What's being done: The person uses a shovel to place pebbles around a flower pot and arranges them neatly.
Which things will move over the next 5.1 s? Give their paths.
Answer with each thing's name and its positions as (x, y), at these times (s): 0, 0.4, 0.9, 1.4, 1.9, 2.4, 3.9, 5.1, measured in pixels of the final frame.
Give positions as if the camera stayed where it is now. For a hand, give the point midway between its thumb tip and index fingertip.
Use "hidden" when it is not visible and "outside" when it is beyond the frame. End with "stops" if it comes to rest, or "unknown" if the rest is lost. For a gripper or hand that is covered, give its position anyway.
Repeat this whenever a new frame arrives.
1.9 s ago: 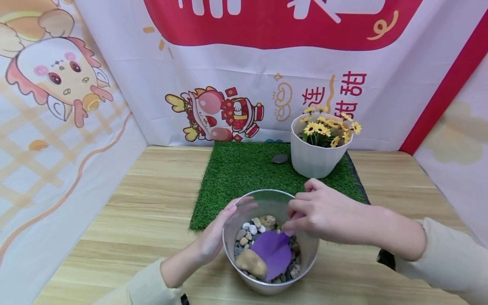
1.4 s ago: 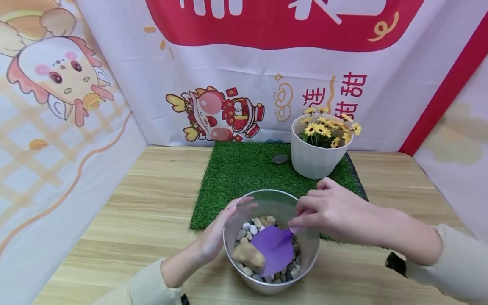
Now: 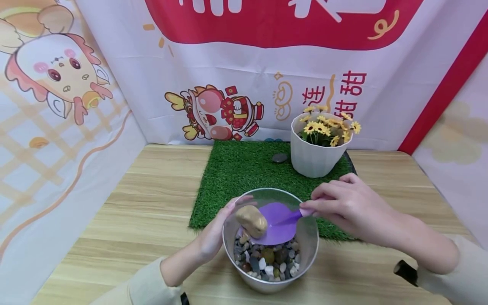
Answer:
purple plastic shovel: (284, 222) (288, 212) (295, 196) (304, 177) (305, 179) (304, 181) (300, 186) (309, 172)
large smooth tan stone: (252, 220) (261, 207) (269, 191) (280, 167) (285, 168) (285, 171) (289, 170) (289, 170)
right hand: (304, 213) (311, 205) (317, 193) (324, 178) (321, 181) (315, 182) (307, 188) (324, 172)

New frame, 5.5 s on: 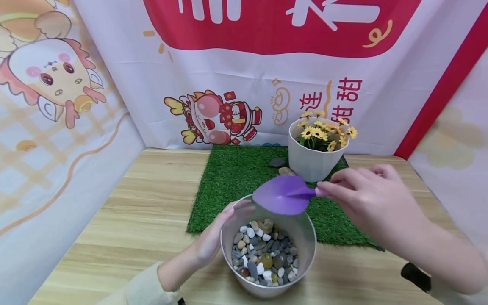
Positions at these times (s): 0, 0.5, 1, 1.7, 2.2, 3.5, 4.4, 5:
purple plastic shovel: (291, 195) (280, 213) (279, 213) (270, 226) (265, 242) (270, 244) (282, 222) (307, 195)
scoop of small white and gray pebbles: hidden hidden hidden hidden (245, 249) (243, 246) (253, 218) (280, 187)
right hand: (317, 190) (301, 199) (296, 201) (285, 218) (277, 235) (285, 235) (301, 217) (326, 195)

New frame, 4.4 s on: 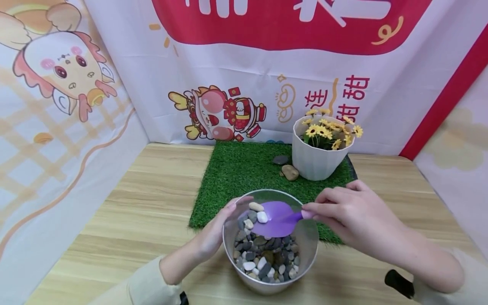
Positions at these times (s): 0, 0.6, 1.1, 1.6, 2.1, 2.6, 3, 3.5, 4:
purple plastic shovel: (284, 219) (309, 193) (325, 189) (328, 193) (322, 193) (320, 192) (324, 189) (333, 189) (341, 186)
scoop of small white and gray pebbles: (254, 215) (281, 183) (300, 179) (305, 183) (303, 184) (303, 183) (306, 183) stops
right hand: (302, 215) (329, 194) (338, 191) (341, 195) (331, 194) (327, 192) (329, 186) (341, 186) (353, 187)

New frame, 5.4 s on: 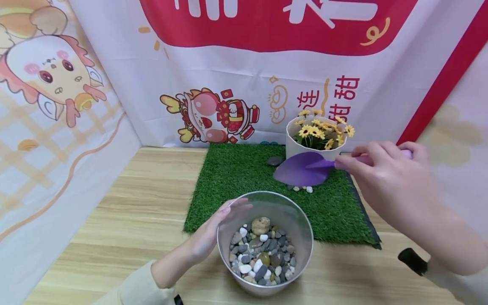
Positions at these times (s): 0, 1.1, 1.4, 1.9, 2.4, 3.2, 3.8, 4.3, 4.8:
purple plastic shovel: (314, 167) (259, 208) (258, 214) (273, 220) (273, 230) (267, 235) (262, 238) (263, 238) (267, 237)
round beige stone with small pebbles: (261, 225) (261, 225) (262, 230) (259, 237) (255, 237) (247, 241) (239, 244) (239, 241) (239, 238)
right hand: (337, 162) (276, 198) (273, 206) (284, 212) (285, 218) (278, 223) (271, 227) (273, 228) (278, 227)

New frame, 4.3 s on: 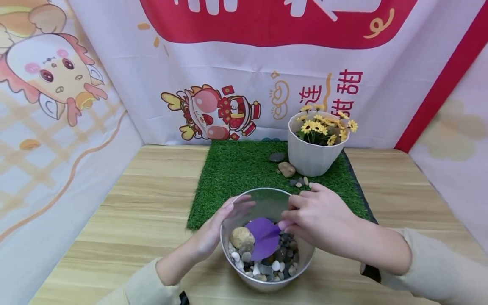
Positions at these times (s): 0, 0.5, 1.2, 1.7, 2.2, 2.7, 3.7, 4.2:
purple plastic shovel: (268, 236) (271, 235) (276, 227) (291, 209) (307, 191) (327, 180) (347, 188) (350, 191)
round beige stone with small pebbles: (242, 239) (242, 237) (246, 224) (261, 204) (279, 182) (301, 171) (325, 178) (329, 181)
right hand: (277, 226) (282, 225) (290, 220) (307, 206) (325, 190) (343, 180) (359, 189) (361, 191)

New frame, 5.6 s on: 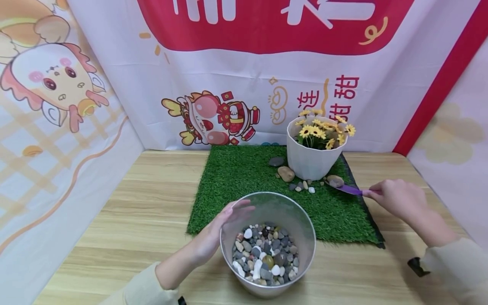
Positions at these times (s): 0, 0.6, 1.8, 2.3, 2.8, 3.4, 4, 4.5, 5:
purple plastic shovel: (351, 190) (342, 193) (340, 189) (323, 183) (290, 206) (283, 218) (277, 225) (280, 237) (281, 242)
right hand: (360, 193) (351, 198) (354, 192) (344, 187) (311, 204) (296, 202) (293, 214) (296, 224) (292, 227)

